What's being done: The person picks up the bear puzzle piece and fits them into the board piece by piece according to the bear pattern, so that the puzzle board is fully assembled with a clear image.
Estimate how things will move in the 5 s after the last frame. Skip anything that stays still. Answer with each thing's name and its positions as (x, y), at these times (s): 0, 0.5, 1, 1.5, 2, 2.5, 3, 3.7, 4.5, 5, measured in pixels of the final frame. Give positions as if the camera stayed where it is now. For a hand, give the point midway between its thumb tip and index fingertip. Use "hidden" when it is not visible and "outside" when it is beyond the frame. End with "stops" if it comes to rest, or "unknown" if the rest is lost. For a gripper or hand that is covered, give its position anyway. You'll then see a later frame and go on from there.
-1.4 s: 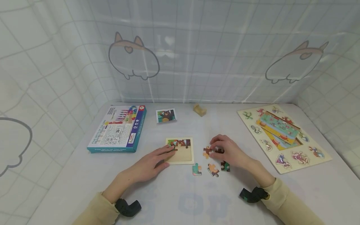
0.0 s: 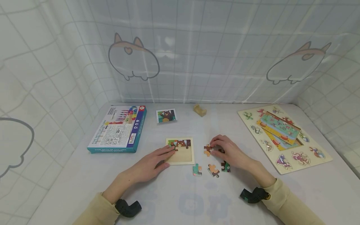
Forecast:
brown and orange bear chest puzzle piece: (208, 150) (206, 149) (195, 148) (185, 148) (180, 149) stops
right hand: (206, 151) (205, 150) (193, 149) (182, 148) (178, 149) (177, 151) (178, 151) (177, 152) (177, 152) (176, 150)

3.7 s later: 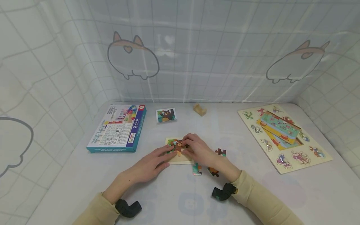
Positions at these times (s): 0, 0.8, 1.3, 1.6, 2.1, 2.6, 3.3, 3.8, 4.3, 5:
right hand: (177, 151) (177, 152) (175, 149) (176, 149) (177, 148) (180, 145) (190, 146) (213, 147) (218, 155) (219, 155)

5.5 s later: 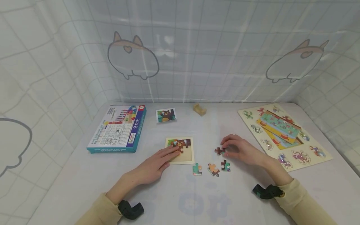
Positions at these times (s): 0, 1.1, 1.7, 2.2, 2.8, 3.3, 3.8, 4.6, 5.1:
dark brown and green puzzle piece: (220, 151) (190, 147) stops
right hand: (219, 154) (188, 148) (184, 150) (184, 151) (183, 152) (184, 151) stops

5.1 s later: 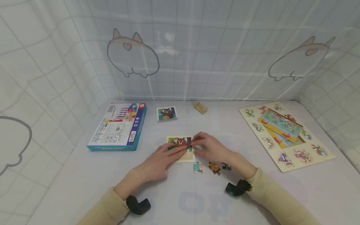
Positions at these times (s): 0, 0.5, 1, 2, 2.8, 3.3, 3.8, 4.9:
teal and orange corner puzzle piece: (198, 167) (198, 167) (197, 166) (195, 163) (181, 152) (176, 151) stops
left hand: (173, 158) (175, 156) (175, 155) (167, 154) (167, 153) (167, 153) (167, 155) (168, 158)
right hand: (187, 151) (196, 169) (195, 171) (193, 167) (179, 156) (172, 156) (171, 156) (178, 148)

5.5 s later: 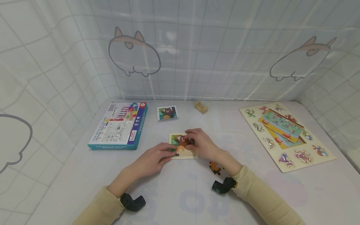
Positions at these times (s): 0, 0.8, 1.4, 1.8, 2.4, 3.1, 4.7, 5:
right hand: (180, 144) (180, 144) (187, 142) (202, 148) (210, 164) (209, 169) (211, 166) (212, 169)

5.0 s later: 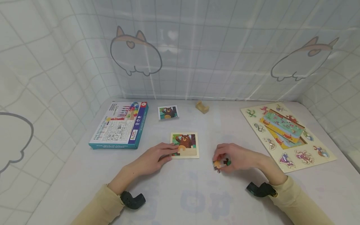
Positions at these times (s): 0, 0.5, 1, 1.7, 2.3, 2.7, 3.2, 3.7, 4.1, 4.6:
orange bear belly puzzle piece: (218, 164) (213, 159) (210, 158) (209, 155) (192, 150) (183, 149) stops
right hand: (213, 169) (209, 162) (208, 161) (207, 159) (191, 154) (183, 153) (181, 153) stops

